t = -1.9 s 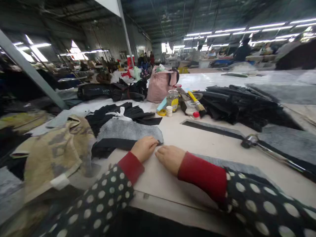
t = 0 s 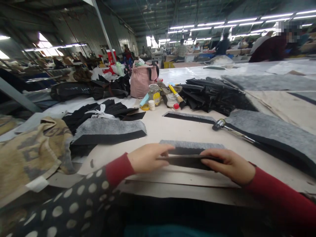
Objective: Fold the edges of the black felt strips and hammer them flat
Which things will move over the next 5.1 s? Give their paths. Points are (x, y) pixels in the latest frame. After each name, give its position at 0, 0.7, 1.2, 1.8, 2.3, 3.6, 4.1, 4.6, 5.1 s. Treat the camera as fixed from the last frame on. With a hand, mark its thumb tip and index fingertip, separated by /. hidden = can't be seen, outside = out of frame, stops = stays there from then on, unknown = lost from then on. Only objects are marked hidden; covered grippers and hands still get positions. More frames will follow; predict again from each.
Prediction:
black fabric strip: (187, 160) (195, 148) (195, 148) (192, 149) (190, 148) (191, 148) (177, 146) (183, 145) (181, 145)
wide grey and black felt strip: (192, 146) (192, 146) (192, 146) (192, 146) (192, 146) (198, 140) (189, 140) (195, 139) (193, 139)
left hand: (168, 163)/(177, 150) (160, 147)/(162, 140) (159, 148)/(161, 141) (160, 148)/(161, 142) (160, 147)/(160, 143) (165, 147)/(164, 149) (214, 152)/(214, 154) (215, 152)/(215, 154) (217, 158)/(214, 153)
right hand: (204, 160)/(200, 162) (224, 146)/(219, 135) (222, 148)/(219, 137) (221, 149)/(218, 138) (223, 150)/(217, 142) (223, 152)/(217, 136) (224, 152)/(217, 136) (244, 141)/(237, 141) (226, 150)/(231, 156)

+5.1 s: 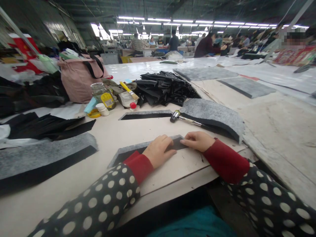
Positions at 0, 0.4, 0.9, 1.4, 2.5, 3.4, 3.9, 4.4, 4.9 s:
left hand: (175, 152)/(172, 148) (175, 151)/(170, 147) (176, 152)/(174, 150) (176, 150)/(175, 151) (178, 147)/(181, 147) (179, 149)/(185, 145) (178, 148)/(185, 144) (177, 146)/(182, 144) (177, 147)/(188, 132)
right hand: (181, 142)/(187, 145) (175, 134)/(179, 140) (183, 141)/(188, 145) (184, 142)/(188, 145) (190, 137)/(188, 139) (187, 136)/(186, 139) (186, 141)/(182, 139) (187, 142)/(179, 140) (186, 144)/(179, 142)

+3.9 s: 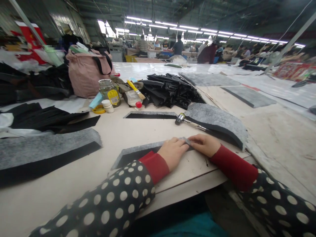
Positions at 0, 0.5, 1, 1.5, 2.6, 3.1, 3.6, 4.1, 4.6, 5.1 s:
black fabric strip: (147, 151) (147, 151) (146, 151) (147, 152) (140, 152) (143, 151) (176, 143) stops
wide grey and black felt strip: (151, 145) (151, 145) (151, 145) (152, 145) (147, 147) (148, 146) (148, 141) stops
left hand: (184, 151)/(190, 147) (182, 148)/(188, 147) (182, 149)/(194, 135) (182, 149)/(191, 138) (182, 149)/(181, 134) (183, 149)/(180, 134) (175, 137)/(177, 135) (174, 137)/(176, 136) (174, 137)/(177, 136) (174, 138)/(177, 140)
right hand: (191, 144)/(187, 142) (192, 145)/(184, 143) (191, 147)/(184, 145) (196, 147)/(190, 145) (192, 140)/(188, 140) (181, 137)/(184, 140) (184, 133)/(185, 136) (183, 137)/(179, 135) (184, 137)/(181, 136) (185, 138)/(181, 140)

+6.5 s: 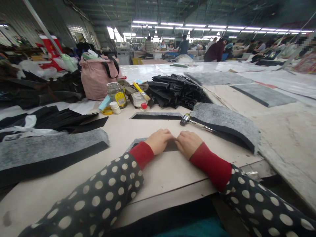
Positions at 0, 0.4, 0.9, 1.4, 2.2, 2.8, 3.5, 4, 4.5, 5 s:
black fabric strip: (170, 147) (167, 146) (164, 148) (161, 147) (160, 147) (155, 149) (151, 149) (149, 149) (153, 149) (167, 180)
wide grey and black felt strip: (172, 141) (168, 140) (166, 142) (161, 141) (161, 141) (153, 142) (150, 143) (149, 144) (150, 143) (174, 177)
left hand: (169, 140)/(176, 140) (164, 139)/(169, 138) (163, 140)/(169, 142) (154, 141)/(160, 140) (148, 143)/(153, 139) (149, 144)/(152, 140) (143, 144)/(149, 139) (140, 144)/(146, 142) (143, 148)/(145, 145) (142, 149)/(147, 133)
right hand: (177, 142)/(179, 142) (177, 141)/(172, 138) (171, 143)/(172, 144) (171, 143)/(165, 140) (169, 151)/(166, 142) (159, 143)/(154, 140) (154, 144)/(156, 145) (154, 145)/(148, 144) (156, 146)/(154, 146) (161, 158)/(161, 156)

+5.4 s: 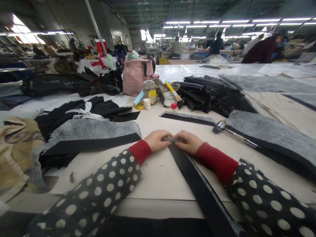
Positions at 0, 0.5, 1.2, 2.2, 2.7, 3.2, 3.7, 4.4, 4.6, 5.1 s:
black fabric strip: (195, 181) (195, 179) (194, 180) (196, 183) (197, 183) (200, 154) (190, 151) (221, 152) (219, 151) (211, 154)
wide grey and black felt strip: (204, 180) (205, 180) (204, 179) (204, 181) (205, 181) (191, 146) (218, 138) (221, 145) (218, 146) (211, 146)
left hand: (170, 144)/(173, 138) (165, 140)/(170, 140) (158, 141)/(164, 143) (172, 142)/(176, 142) (177, 144)/(176, 145) (176, 144)/(177, 145) (175, 144)/(177, 141) (176, 143)/(178, 146) (176, 146)/(179, 147) (177, 150)/(179, 148)
right hand: (177, 144)/(173, 140) (178, 144)/(172, 139) (176, 143)/(173, 143) (183, 140)/(178, 141) (184, 143)/(178, 144) (197, 149)/(192, 142) (185, 144)/(180, 142) (185, 146)/(181, 147) (185, 149)/(182, 149) (251, 145)/(243, 139)

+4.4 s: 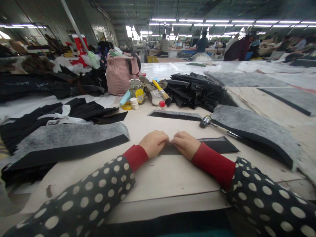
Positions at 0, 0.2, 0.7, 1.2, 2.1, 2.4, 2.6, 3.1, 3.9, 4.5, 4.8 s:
black fabric strip: (207, 145) (206, 145) (198, 149) (199, 147) (197, 149) (197, 149) (196, 149) (190, 150) (191, 156) (174, 149) (176, 150)
wide grey and black felt strip: (206, 140) (204, 140) (198, 142) (199, 141) (197, 142) (197, 142) (196, 142) (207, 143) (193, 150) (176, 144) (178, 145)
small metal mallet: (227, 132) (227, 132) (227, 130) (220, 124) (196, 124) (204, 121) (204, 123) (197, 146) (232, 142) (243, 148) (248, 150)
left hand: (165, 142)/(168, 144) (165, 144)/(168, 145) (165, 149)/(168, 146) (166, 150)/(168, 146) (166, 149)/(168, 144) (166, 149)/(168, 145) (166, 150)/(168, 145) (165, 149)/(168, 145) (186, 150)/(190, 145) (207, 160)/(203, 158) (213, 160)/(213, 157)
right hand: (174, 143)/(170, 145) (174, 146)/(171, 146) (234, 137)/(227, 132) (223, 132)/(217, 128) (198, 127)/(195, 123) (208, 127)/(201, 120) (208, 135)/(198, 124) (205, 150)/(196, 140) (238, 147)/(231, 138) (250, 156)/(244, 149) (227, 162)/(221, 157)

